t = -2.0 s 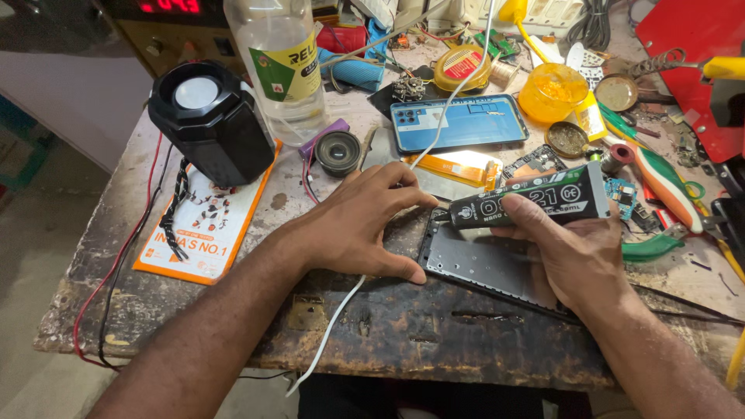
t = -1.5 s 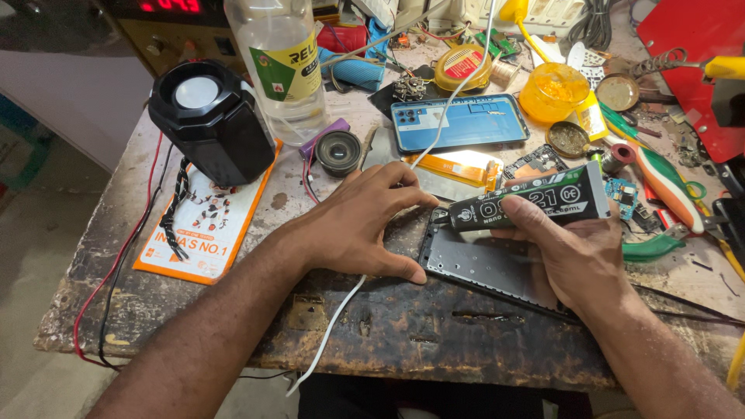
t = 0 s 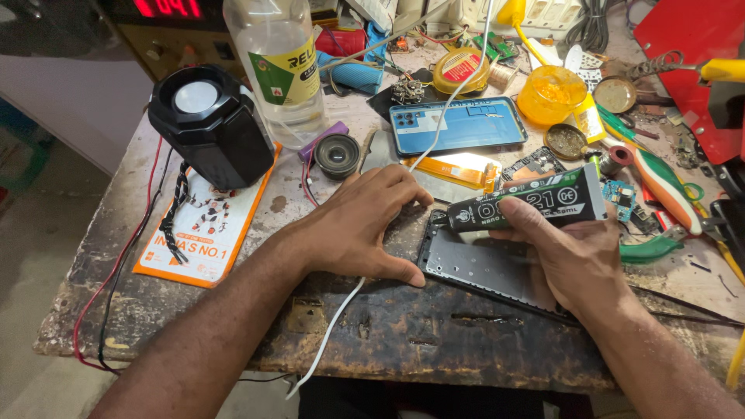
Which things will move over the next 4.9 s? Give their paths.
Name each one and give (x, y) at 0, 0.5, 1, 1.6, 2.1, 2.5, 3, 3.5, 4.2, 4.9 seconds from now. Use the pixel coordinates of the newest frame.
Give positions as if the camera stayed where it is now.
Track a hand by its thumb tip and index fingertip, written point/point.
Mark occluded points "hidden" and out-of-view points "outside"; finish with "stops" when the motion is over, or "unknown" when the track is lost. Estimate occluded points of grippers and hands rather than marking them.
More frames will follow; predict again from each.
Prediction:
black glue tube: (527, 204) (529, 202) (530, 204) (530, 207) (532, 204) (535, 207) (537, 215) (538, 213) (552, 228) (570, 241)
left hand: (417, 286)/(425, 203) (412, 297)/(398, 223) (496, 402)/(478, 308) (493, 340)/(497, 277) (492, 343)/(496, 277) (487, 348)/(494, 274) (485, 358)/(494, 274) (486, 352)/(496, 272) (481, 359)/(494, 270) (476, 354)/(490, 270)
right hand: (511, 204)/(516, 187) (515, 203)/(517, 190) (515, 204)/(519, 191) (515, 207)/(517, 197) (516, 203)/(517, 195) (516, 206)/(524, 191) (515, 214)/(528, 198) (512, 212)/(524, 201) (527, 226)/(539, 204) (546, 240)/(561, 213)

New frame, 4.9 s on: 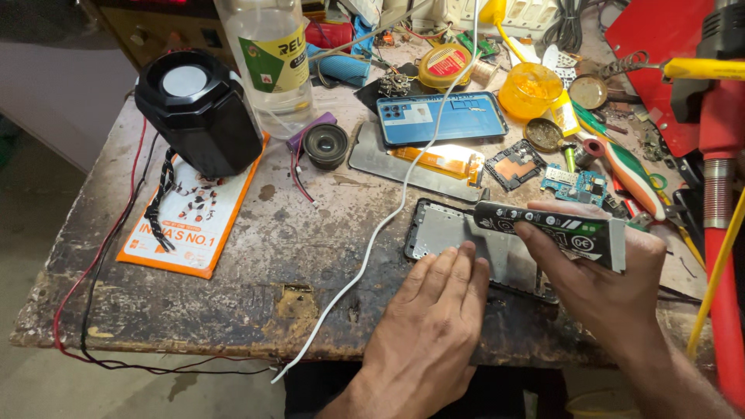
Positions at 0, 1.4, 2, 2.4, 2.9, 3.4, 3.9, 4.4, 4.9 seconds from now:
black glue tube: (548, 229) (588, 248) (612, 256) (629, 262) (674, 269) (649, 279) (647, 281) (647, 280) (715, 286)
left hand: (460, 340)/(473, 258) (447, 347)/(467, 258) (448, 351)/(467, 259) (444, 353)/(466, 258) (447, 351)/(463, 258) (447, 351)/(461, 258) (442, 352)/(458, 259) (439, 353)/(460, 259) (493, 333)/(462, 258)
right hand: (525, 228)/(539, 203) (566, 246)/(581, 222) (587, 254)/(602, 230) (601, 258)/(617, 237) (645, 258)/(659, 245) (619, 265)/(638, 258) (619, 266)/(636, 257) (621, 265)/(637, 254) (672, 264)/(689, 262)

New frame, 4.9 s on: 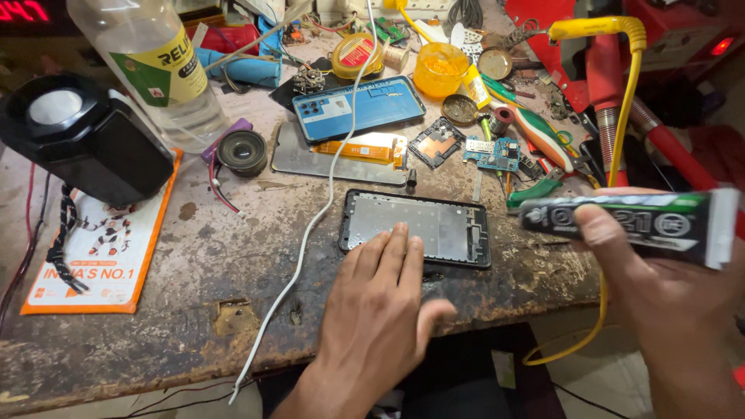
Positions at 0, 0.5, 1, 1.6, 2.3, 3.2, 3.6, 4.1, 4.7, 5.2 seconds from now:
black glue tube: (626, 222) (565, 234) (558, 225) (556, 225) (564, 244) (576, 265) (612, 221) (596, 250) (475, 231) (463, 235)
left hand: (450, 306)/(410, 241) (449, 269)/(425, 264) (433, 272)/(436, 254) (434, 274)/(437, 253) (441, 264)/(439, 251) (450, 261)/(437, 254) (453, 262)/(440, 248) (367, 304)/(313, 189) (374, 294)/(319, 166) (369, 286)/(316, 166)
right hand: (589, 209)/(604, 204) (539, 224)/(561, 208) (533, 214)/(549, 198) (530, 213)/(547, 197) (539, 235)/(551, 225) (553, 253)/(571, 242) (596, 207)/(599, 205) (577, 245)/(587, 224) (454, 231)/(459, 211) (441, 240)/(447, 214)

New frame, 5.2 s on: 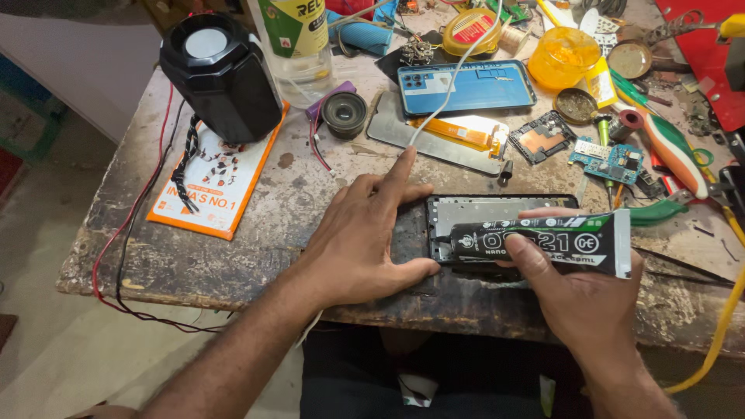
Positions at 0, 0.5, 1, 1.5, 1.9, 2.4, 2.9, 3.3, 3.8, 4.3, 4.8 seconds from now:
black glue tube: (540, 242) (539, 242) (540, 240) (542, 248) (544, 248) (543, 247) (545, 247) (545, 248) (544, 247) (545, 234) (533, 209)
left hand: (428, 270)/(403, 141) (429, 271)/(402, 141) (429, 270)/(404, 141) (430, 271)/(405, 140) (430, 271)/(405, 141) (429, 271)/(405, 141) (425, 267)/(406, 141) (424, 266)/(406, 140) (406, 258)/(405, 141) (425, 242)/(409, 142) (436, 280)/(409, 147)
right hand: (515, 241)/(528, 217) (515, 240)/(528, 216) (518, 239)/(529, 216) (519, 246)/(529, 221) (517, 244)/(529, 221) (518, 245)/(531, 222) (519, 245)/(531, 221) (517, 247)/(533, 224) (518, 248)/(531, 226) (517, 243)/(528, 222) (500, 215)/(512, 201)

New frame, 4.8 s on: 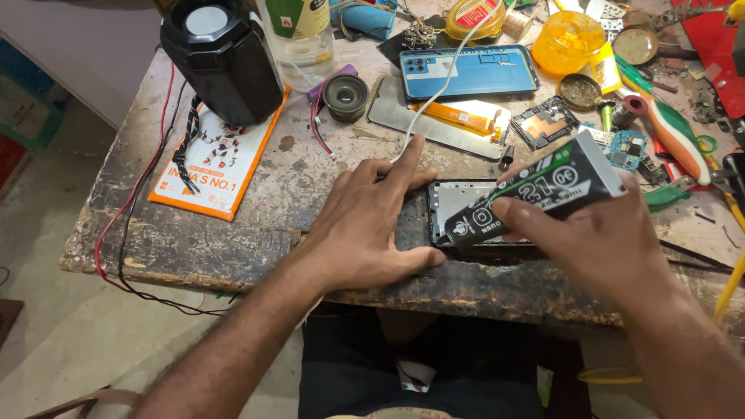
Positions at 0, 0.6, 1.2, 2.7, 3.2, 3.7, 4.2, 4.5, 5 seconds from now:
black glue tube: (533, 196) (537, 182) (546, 178) (643, 218) (637, 181) (616, 243) (564, 307) (654, 296) (582, 242)
black phone frame with silver plate: (506, 214) (510, 216) (512, 216) (513, 210) (511, 208) (500, 231) (497, 238) (509, 238) (500, 215)
left hand: (435, 266)/(410, 133) (431, 256)/(420, 128) (433, 255)/(428, 126) (433, 214)/(440, 106) (540, 323)/(477, 244) (475, 280)/(439, 243) (481, 181)/(431, 150) (513, 345)/(434, 164) (449, 289)/(390, 141)
right hand: (500, 201)/(512, 188) (507, 197)/(529, 205) (517, 193)/(537, 197) (641, 216)/(647, 191) (629, 165)/(636, 161) (617, 238)/(613, 220) (582, 301)/(561, 274) (680, 298)/(653, 271) (559, 239)/(576, 213)

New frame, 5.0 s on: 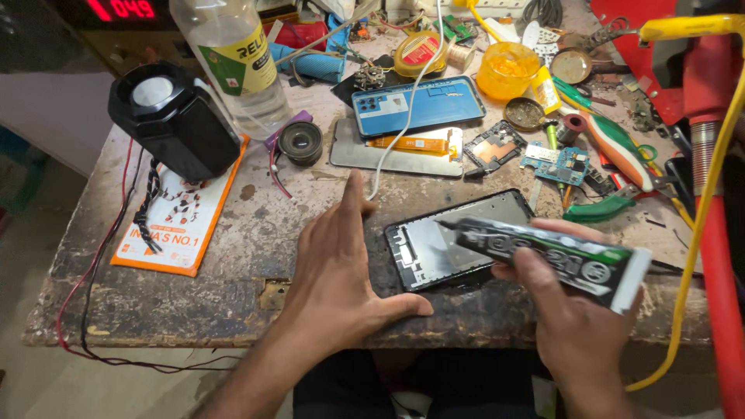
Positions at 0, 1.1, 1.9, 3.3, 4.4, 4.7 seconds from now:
black glue tube: (549, 255) (487, 241) (488, 241) (493, 243) (499, 240) (507, 236)
left hand: (428, 316)/(352, 176) (432, 309)/(382, 225) (435, 310)/(384, 220) (432, 304)/(389, 215) (433, 302)/(387, 219) (430, 303)/(385, 220)
right hand: (527, 254)/(540, 227) (468, 244)/(477, 220) (468, 243)/(479, 222) (471, 241)/(482, 218) (477, 237)/(491, 215) (486, 234)/(496, 217)

